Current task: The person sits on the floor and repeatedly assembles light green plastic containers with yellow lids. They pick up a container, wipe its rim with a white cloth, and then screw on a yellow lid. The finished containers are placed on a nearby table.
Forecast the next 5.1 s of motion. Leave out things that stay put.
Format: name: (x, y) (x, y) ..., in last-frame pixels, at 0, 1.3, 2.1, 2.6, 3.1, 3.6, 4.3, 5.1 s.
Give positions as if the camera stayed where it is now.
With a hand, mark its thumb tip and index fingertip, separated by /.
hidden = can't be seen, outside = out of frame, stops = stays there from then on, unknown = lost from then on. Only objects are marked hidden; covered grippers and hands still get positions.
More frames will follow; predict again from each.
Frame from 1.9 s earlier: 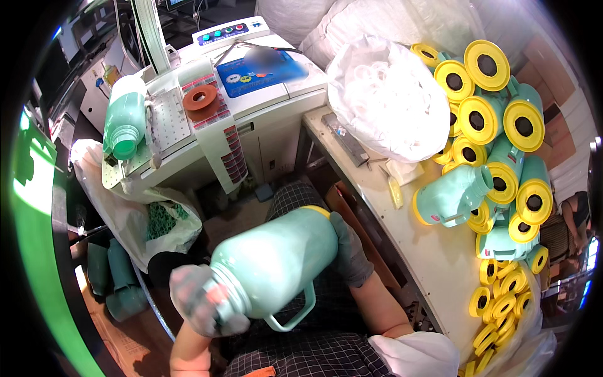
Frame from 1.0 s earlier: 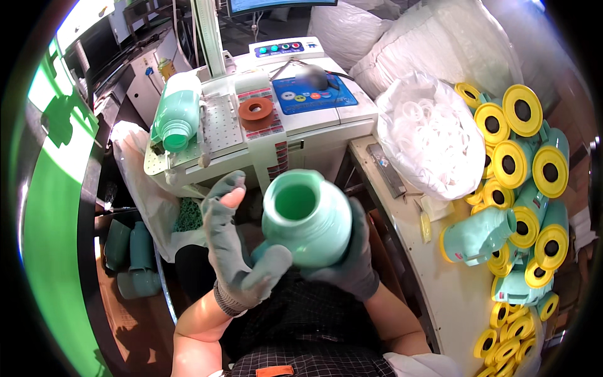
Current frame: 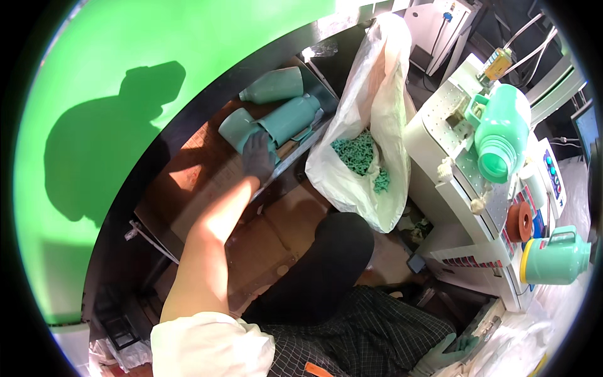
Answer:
light green plastic jug: (245, 134) (315, 355) (273, 340) (394, 376) (395, 368) outside outside outside
white sealing ring: hidden hidden hidden hidden hidden (443, 335) (419, 334) (405, 343)
left hand: (273, 151)/(267, 135) (327, 374)/(366, 353) (293, 354)/(323, 322) (365, 364)/(410, 328) (396, 346)/(417, 312) (399, 354)/(441, 334) (397, 351)/(404, 338) (397, 336)/(405, 326)
right hand: (456, 334)/(477, 334) (336, 368)/(329, 355) (412, 294)/(452, 276) (449, 372)/(450, 371) (511, 374)/outside (435, 352)/(440, 348) (376, 366)/(402, 349) (379, 361)/(399, 358)

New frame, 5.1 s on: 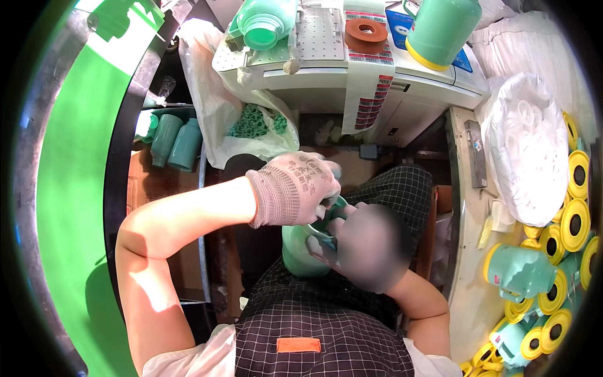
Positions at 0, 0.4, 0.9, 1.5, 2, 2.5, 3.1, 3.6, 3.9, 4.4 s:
light green plastic jug: (266, 19) (266, 19) (266, 19) (266, 19) (266, 19) (266, 19) (260, 8) (235, 183) (283, 229) (303, 231)
light green plastic jug: (309, 245) (335, 253) (446, 196) (438, 201) (433, 206) (430, 206) (459, 154) outside (265, 7) (271, 8)
strip of red and white labels: (367, 99) (367, 99) (365, 95) (374, 84) (369, 98) stops
small red and white sticker: hidden hidden hidden hidden (355, 135) (420, 175) (447, 109) hidden hidden hidden
left hand: (316, 210)/(320, 197) (340, 224)/(342, 196) (360, 106)/(342, 96) (367, 104)/(361, 89) (364, 143)/(363, 137) (410, 173)/(409, 167) (265, 46)/(283, 26) (257, 221)/(220, 162) (282, 211)/(279, 177) (267, 194)/(274, 160)
right hand: (316, 242)/(331, 228) (374, 266)/(401, 247) (454, 265)/(476, 242) (419, 261)/(468, 244) (408, 264)/(459, 250) (404, 266)/(455, 249) (441, 227)/(495, 211) (300, 43)/outside (260, 49)/(255, 16) (323, 143)/(341, 104)

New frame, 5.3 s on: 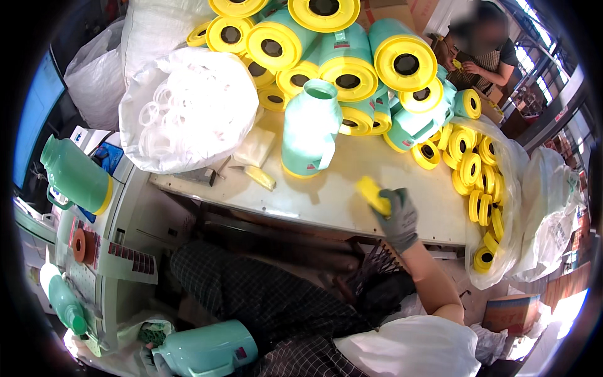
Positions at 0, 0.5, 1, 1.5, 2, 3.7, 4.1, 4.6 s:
light green plastic jug: (207, 350) (195, 336) (163, 345) (153, 351) (213, 332) hidden hidden hidden
light green plastic jug: outside outside outside outside outside outside outside (177, 365)
yellow lid with black center: (373, 195) (223, 278) (185, 292) (195, 276) (259, 226) hidden hidden hidden
small red and white sticker: (239, 353) (203, 323) (177, 316) (181, 312) (272, 284) hidden hidden hidden
left hand: (159, 352)/(151, 337) (182, 374)/(179, 363) (181, 362)/(182, 343) outside/(169, 366) outside/(152, 354) outside outside outside
right hand: (374, 211)/(382, 196) (234, 296)/(219, 280) (199, 330)/(176, 290) (195, 296)/(184, 278) (285, 229)/(264, 221) (209, 317)/(201, 316) (198, 342)/(194, 341) (201, 364)/(168, 340)

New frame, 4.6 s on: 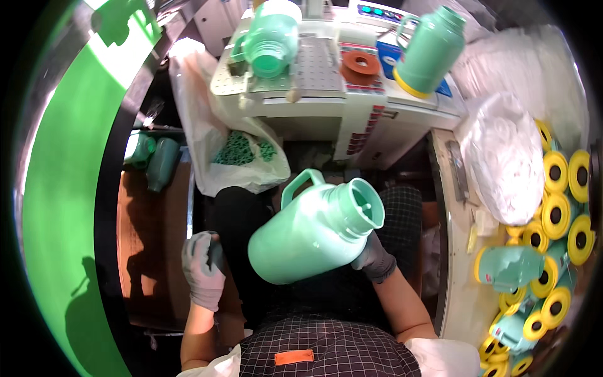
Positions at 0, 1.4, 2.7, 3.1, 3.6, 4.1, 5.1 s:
light green plastic jug: (313, 231) (337, 279) (297, 280) (300, 270) (327, 251) (321, 249) (316, 251)
white sealing ring: hidden hidden hidden hidden hidden (523, 165) (454, 319)
green plastic scrap piece: (364, 207) (345, 264) hidden hidden hidden hidden hidden
left hand: (227, 249)/(221, 229) (332, 287)/(358, 245) (339, 300)/(348, 249) (313, 306)/(333, 257) (331, 258)/(339, 216) (328, 252)/(333, 206) (327, 230)/(333, 190)
right hand: (345, 267)/(329, 206) (479, 303)/(483, 287) (394, 290)/(403, 287) (305, 177)/(321, 137) (507, 187)/(510, 184) (520, 161)/(523, 159) (460, 322)/(463, 319)

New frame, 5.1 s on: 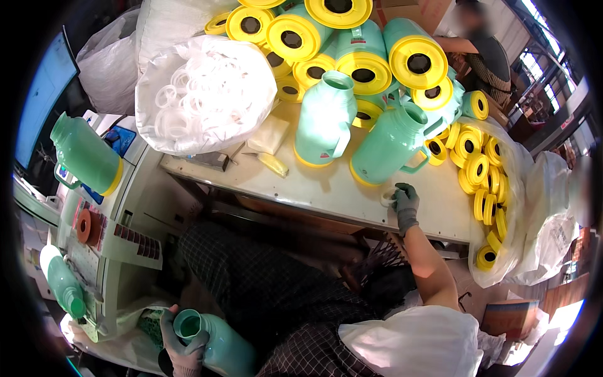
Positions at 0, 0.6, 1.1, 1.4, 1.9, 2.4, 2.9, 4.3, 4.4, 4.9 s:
light green plastic jug: (219, 345) (208, 361) (206, 371) (202, 374) (206, 372) (242, 334) (211, 227) (212, 247) (213, 248) (124, 215)
white sealing ring: (389, 197) (195, 334) (202, 348) (193, 346) (203, 350) hidden hidden hidden hidden hidden
small red and white sticker: hidden hidden hidden hidden hidden hidden hidden (179, 259) (185, 254) (89, 220)
left hand: (200, 333)/(173, 308) (220, 350)/(198, 343) (222, 359)/(201, 356) (196, 356)/(179, 343) (193, 354)/(187, 345) (229, 321)/(208, 305) (151, 252)/(138, 255) (175, 264)/(174, 262) (179, 269)/(172, 273) (82, 308)/(71, 290)
right hand: (397, 191)/(396, 186) (190, 323)/(177, 307) (231, 363)/(209, 347) (216, 367)/(201, 352) (219, 366)/(211, 351) (273, 306)/(258, 269) (256, 256)/(259, 197) (263, 281)/(250, 243) (262, 281)/(253, 236) (164, 256)/(158, 189)

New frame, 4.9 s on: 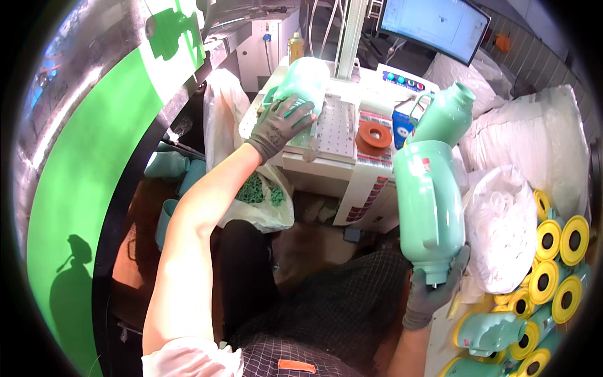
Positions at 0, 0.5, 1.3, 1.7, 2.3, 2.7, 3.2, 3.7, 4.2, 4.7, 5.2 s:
light green plastic jug: (300, 92) (284, 286) (306, 303) (316, 300) (326, 302) (324, 290) (337, 281) (353, 296) (362, 299) (439, 335) hidden
light green plastic jug: (430, 209) (313, 94) stops
yellow lid with black center: hidden hidden hidden hidden outside (401, 317) (408, 312) (409, 308) (417, 304) (476, 333) hidden
small red and white sticker: (420, 166) hidden hidden hidden hidden (311, 314) (342, 289) (363, 297) (388, 326) (447, 366) hidden
left hand: (292, 124)/(313, 113) (285, 281)/(281, 247) (284, 271)/(290, 237) (318, 252)/(330, 240) (330, 260)/(333, 248) (331, 263)/(335, 247) (279, 245)/(296, 246) (292, 258)/(308, 266) (288, 264)/(295, 252) (352, 341)/(366, 270) (365, 325)/(390, 312)
right hand: (416, 271)/(464, 253) (309, 131)/(309, 96) (356, 278)/(377, 259) outside outside (411, 325)/(420, 321) (420, 306)/(421, 300) (400, 334)/(415, 306) (415, 322)/(414, 306) (473, 355)/(480, 332) unknown

